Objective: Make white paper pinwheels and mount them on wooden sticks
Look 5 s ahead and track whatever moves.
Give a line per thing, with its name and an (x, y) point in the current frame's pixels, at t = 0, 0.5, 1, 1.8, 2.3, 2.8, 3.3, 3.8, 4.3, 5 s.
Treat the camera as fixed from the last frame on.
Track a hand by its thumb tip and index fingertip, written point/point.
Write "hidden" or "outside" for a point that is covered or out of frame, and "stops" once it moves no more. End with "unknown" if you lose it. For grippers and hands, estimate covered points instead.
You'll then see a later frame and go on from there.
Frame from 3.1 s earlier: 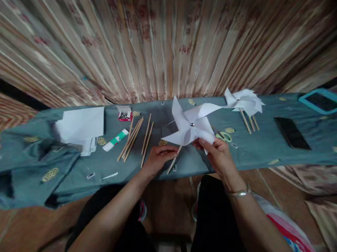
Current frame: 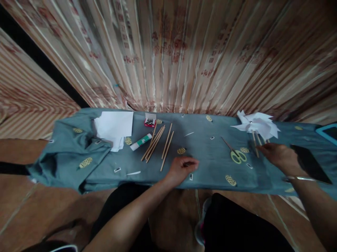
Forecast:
square white paper sheet: (116, 123) (116, 123) (116, 123) (117, 126) (126, 120) (208, 129) (196, 160) (191, 155) (186, 153) (185, 153)
left hand: (198, 166)/(200, 164) (200, 182)/(200, 186) (198, 185)/(201, 180) (204, 198)/(204, 195) (195, 190)/(194, 192) (195, 174)/(197, 171) (192, 179)/(197, 172) (185, 171)/(186, 155) (182, 173)/(186, 160) (188, 182)/(187, 164)
right hand: (255, 145)/(259, 152) (193, 233)/(184, 222) (116, 155)/(119, 158) (124, 139)/(128, 140) (138, 121)/(142, 124) (236, 138)/(234, 135) (205, 182)/(200, 177) (202, 156)/(200, 155) (191, 147)/(189, 147) (190, 146)/(189, 147)

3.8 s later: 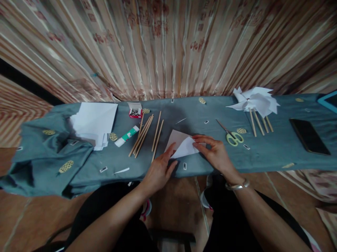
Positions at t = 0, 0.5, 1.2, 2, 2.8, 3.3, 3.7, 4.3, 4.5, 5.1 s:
square white paper sheet: (182, 145) (177, 143) (176, 142) (177, 140) (180, 144) (181, 147) (188, 153) (189, 153) (190, 154) (197, 137)
left hand: (176, 162)/(177, 145) (173, 165)/(176, 151) (181, 173)/(179, 154) (182, 174)/(179, 154) (166, 184)/(169, 166) (167, 185)/(169, 167) (177, 175)/(177, 159) (178, 177)/(182, 160) (180, 178)/(182, 160) (195, 148)/(176, 127)
right hand: (193, 144)/(192, 143) (182, 135)/(180, 136) (181, 134)/(180, 135) (176, 142)/(181, 130) (205, 140)/(205, 131) (201, 144)/(198, 137) (213, 155)/(210, 151) (204, 160)/(204, 151) (206, 161)/(205, 155) (208, 156)/(204, 148)

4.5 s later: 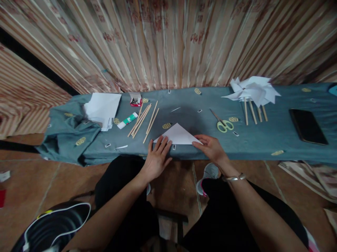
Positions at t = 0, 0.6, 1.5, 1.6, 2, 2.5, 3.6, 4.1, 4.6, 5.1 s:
square white paper sheet: (178, 136) (185, 122) (175, 127) (179, 127) (183, 130) (183, 131) (178, 132) stops
left hand: (169, 157)/(172, 142) (184, 132)/(168, 114) (175, 130)/(162, 112) (174, 130)/(161, 112) (171, 132)/(171, 118) (171, 144)/(180, 137) (166, 139)/(171, 128) (182, 153)/(184, 137) stops
right hand: (191, 142)/(193, 138) (193, 138)/(191, 132) (185, 133)/(184, 127) (189, 132)/(191, 123) (192, 138)/(204, 120) (197, 142)/(187, 133) (187, 130)/(189, 132) stops

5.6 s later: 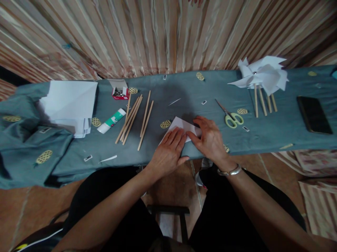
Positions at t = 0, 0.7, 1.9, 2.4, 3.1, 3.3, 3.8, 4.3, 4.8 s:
square white paper sheet: (181, 131) (183, 132) (178, 135) (177, 137) (178, 138) (180, 138) (183, 138) (188, 130) (197, 134)
left hand: (190, 160)/(186, 136) (165, 167)/(168, 149) (153, 169)/(153, 156) (165, 153)/(162, 135) (161, 152)/(169, 134) (162, 152)/(170, 132) (166, 152)/(178, 135) (171, 149)/(161, 126) (187, 146)/(183, 153)
right hand: (189, 131)/(191, 123) (206, 134)/(215, 118) (194, 135)/(193, 129) (188, 135)/(187, 128) (188, 137)/(186, 127) (188, 138)/(187, 125) (191, 137)/(188, 126) (205, 139)/(201, 139) (218, 145)/(212, 148)

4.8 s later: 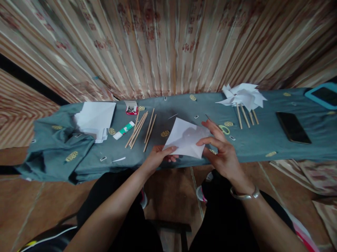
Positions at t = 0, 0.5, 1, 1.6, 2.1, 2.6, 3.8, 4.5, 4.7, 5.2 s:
square white paper sheet: (186, 138) (187, 127) (186, 110) (187, 106) (195, 113) (170, 97) (178, 100) stops
scissors with light green handles: (219, 127) (217, 126) (216, 128) (222, 123) (222, 114) (197, 136) (187, 143) stops
left hand: (179, 147)/(177, 154) (180, 136)/(176, 137) (185, 126)/(183, 122) (190, 125)/(186, 122) (194, 126)/(191, 126) (176, 114)/(171, 114) (183, 117)/(180, 119) stops
right hand: (202, 146)/(196, 147) (220, 133)/(218, 126) (217, 129)/(217, 128) (212, 129)/(212, 119) (206, 120)/(210, 116) (188, 140)/(187, 135) (181, 150)/(178, 148) stops

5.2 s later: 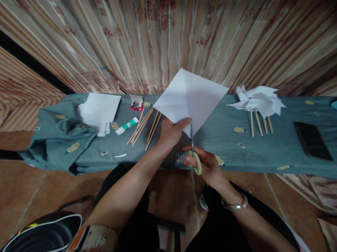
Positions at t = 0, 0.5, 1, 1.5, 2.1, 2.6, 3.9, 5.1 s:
square white paper sheet: (187, 99) (187, 101) (182, 104) (186, 109) (187, 111) (188, 111) (192, 114) (195, 115)
left hand: (192, 119)/(187, 121) (190, 119)/(187, 122) (183, 117)/(179, 120) (185, 123)/(181, 118) (187, 124)/(181, 120) (188, 124)/(182, 123) (190, 129)/(185, 126) (191, 131)/(188, 129)
right hand: (184, 157)/(183, 152) (182, 158)/(182, 153) (181, 160)/(182, 156) (181, 158)/(181, 153) (184, 158)/(183, 154) (184, 158)/(184, 154) (184, 155)/(190, 149) (186, 153)/(192, 143)

